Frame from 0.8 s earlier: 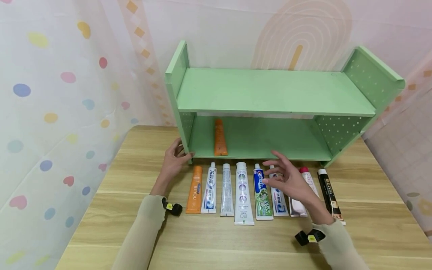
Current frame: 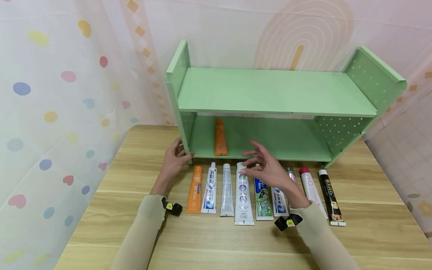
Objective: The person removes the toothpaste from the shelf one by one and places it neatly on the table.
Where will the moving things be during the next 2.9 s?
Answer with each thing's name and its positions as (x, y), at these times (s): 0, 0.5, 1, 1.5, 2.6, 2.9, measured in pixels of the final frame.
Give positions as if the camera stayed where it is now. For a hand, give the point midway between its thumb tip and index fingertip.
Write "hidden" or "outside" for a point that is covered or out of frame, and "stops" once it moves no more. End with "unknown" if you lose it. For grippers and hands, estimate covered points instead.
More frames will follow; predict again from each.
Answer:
right hand: (236, 154) (227, 143) (221, 136) (216, 133) (212, 137) (212, 138)

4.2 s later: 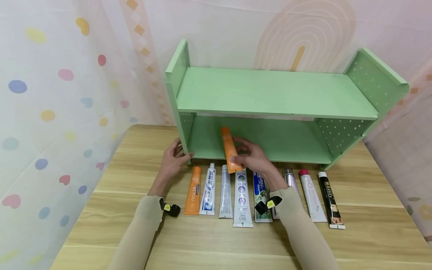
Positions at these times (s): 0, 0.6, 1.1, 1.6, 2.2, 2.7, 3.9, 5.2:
orange toothpaste tube: (230, 150) (244, 158) (258, 161) (266, 166) (284, 172) (300, 175) (340, 189) (344, 199)
right hand: (222, 147) (235, 156) (249, 158) (257, 164) (274, 169) (290, 172) (330, 187) (335, 198)

